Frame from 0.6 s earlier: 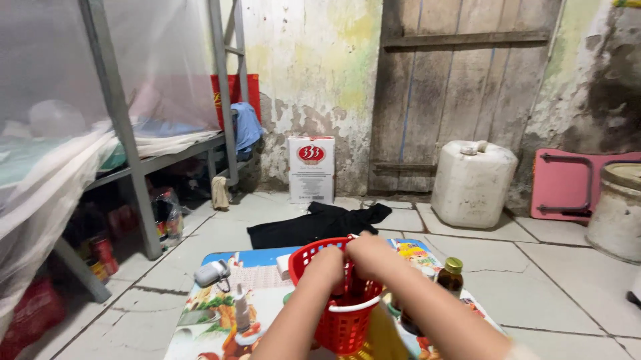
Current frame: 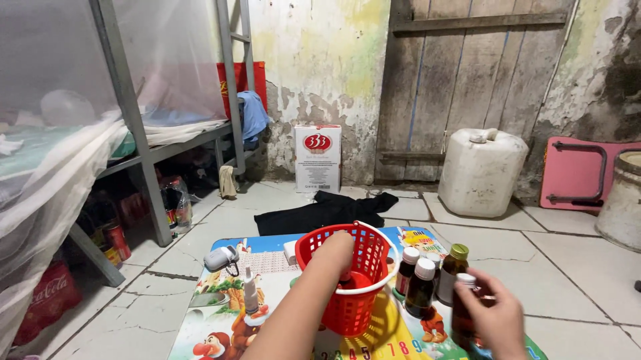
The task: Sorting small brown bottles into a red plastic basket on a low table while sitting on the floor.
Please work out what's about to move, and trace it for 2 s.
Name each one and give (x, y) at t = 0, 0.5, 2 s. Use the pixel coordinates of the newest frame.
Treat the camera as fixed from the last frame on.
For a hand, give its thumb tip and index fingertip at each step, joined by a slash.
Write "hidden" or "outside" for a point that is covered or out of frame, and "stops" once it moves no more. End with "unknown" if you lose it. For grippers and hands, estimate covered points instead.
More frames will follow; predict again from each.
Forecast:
brown bottle with white cap: (464, 310) (445, 287) (445, 287)
left hand: (342, 277)/(345, 258) (344, 250)/(350, 232) (334, 214)/(330, 212)
right hand: (459, 289)/(466, 274) (479, 276)/(480, 276) (438, 294)/(445, 297)

